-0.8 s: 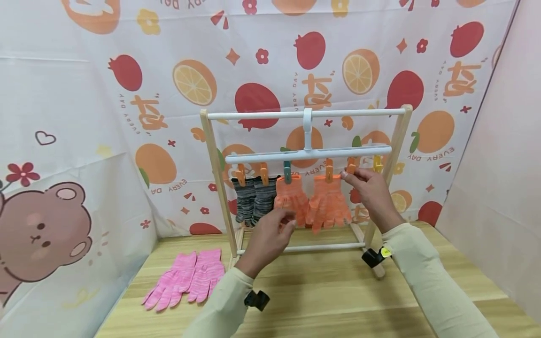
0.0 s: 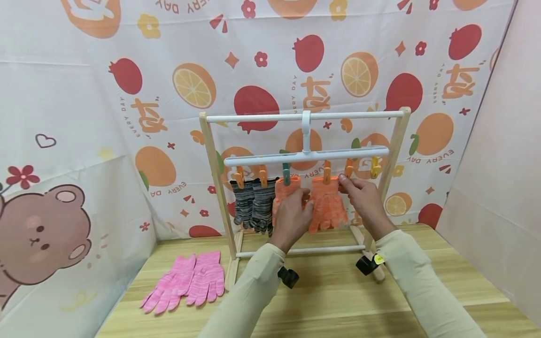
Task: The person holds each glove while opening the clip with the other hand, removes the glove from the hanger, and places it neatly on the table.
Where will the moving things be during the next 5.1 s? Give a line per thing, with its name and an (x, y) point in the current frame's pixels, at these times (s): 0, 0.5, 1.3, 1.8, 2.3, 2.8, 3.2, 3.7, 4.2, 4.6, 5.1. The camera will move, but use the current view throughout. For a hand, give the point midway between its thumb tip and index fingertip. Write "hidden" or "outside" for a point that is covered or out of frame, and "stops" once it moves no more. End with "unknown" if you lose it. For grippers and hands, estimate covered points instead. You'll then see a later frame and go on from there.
orange knit glove: (326, 205) (326, 204) (326, 206) (327, 207) (325, 210) (322, 213) (315, 218) (311, 221) (307, 224) (302, 224) (299, 224)
left hand: (298, 195) (300, 194) (301, 193) (303, 193) (301, 193) (298, 196) (294, 201) (289, 204) (285, 207) (281, 208) (276, 209)
right hand: (325, 180) (321, 180) (308, 166) stops

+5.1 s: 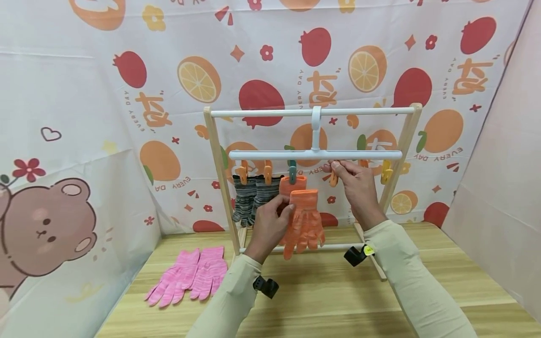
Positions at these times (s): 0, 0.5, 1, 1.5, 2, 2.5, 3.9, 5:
orange knit glove: (304, 222) (303, 222) (300, 225) (296, 226) (289, 229) (284, 231) (271, 240) (265, 244)
left hand: (281, 206) (280, 207) (277, 209) (272, 211) (266, 213) (260, 215) (246, 224) (240, 229)

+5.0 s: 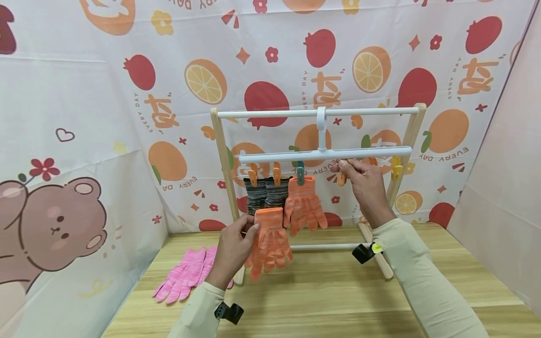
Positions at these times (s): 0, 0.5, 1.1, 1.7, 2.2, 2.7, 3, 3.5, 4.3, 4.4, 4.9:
orange knit glove: (270, 242) (267, 244) (264, 249) (259, 255) (254, 261) (248, 265) (248, 266) (246, 273) (246, 287) (245, 287) (244, 293)
left hand: (245, 227) (244, 228) (239, 234) (234, 238) (228, 243) (222, 247) (221, 249) (219, 256) (220, 265) (220, 266) (218, 272)

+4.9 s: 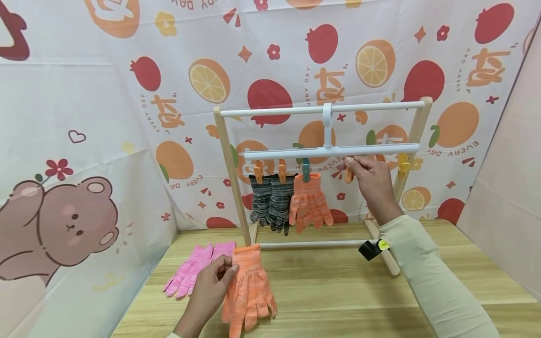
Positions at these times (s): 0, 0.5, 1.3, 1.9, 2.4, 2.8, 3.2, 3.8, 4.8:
orange knit glove: (249, 288) (247, 295) (252, 303) (256, 300) (257, 301) (258, 301) (263, 307) stops
left hand: (224, 268) (218, 277) (227, 281) (237, 275) (236, 276) (235, 274) (247, 255) (275, 201) (285, 188)
right hand: (330, 160) (330, 160) (330, 159) (330, 160) (330, 159) (329, 159) (325, 160) (325, 163) (325, 174)

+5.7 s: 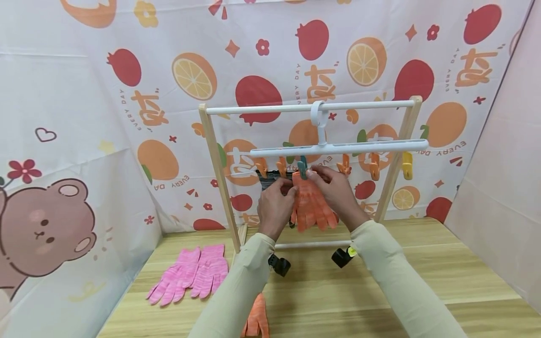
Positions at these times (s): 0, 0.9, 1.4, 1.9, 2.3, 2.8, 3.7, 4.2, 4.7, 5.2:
orange knit glove: (313, 202) (312, 206) (310, 207) (305, 211) (302, 216) (300, 224) (297, 242) (296, 254) (296, 262) (295, 269)
left hand: (282, 185) (285, 187) (286, 188) (283, 194) (281, 199) (279, 207) (274, 223) (274, 235) (272, 242) (270, 246)
right hand: (294, 169) (282, 161) (284, 160) (286, 160) stops

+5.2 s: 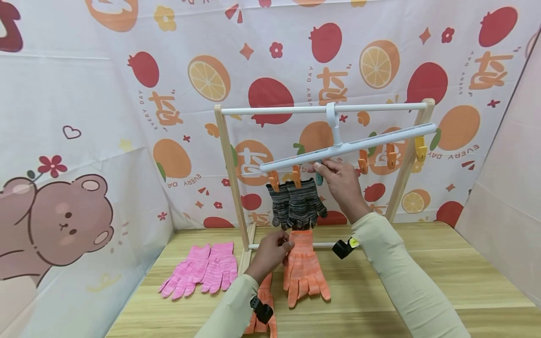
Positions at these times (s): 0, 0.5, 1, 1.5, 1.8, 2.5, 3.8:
orange knit glove: (305, 268) (304, 279) (303, 284) (302, 288) stops
left hand: (279, 244) (279, 255) (276, 261) (273, 268) (273, 271) (273, 216) (277, 193)

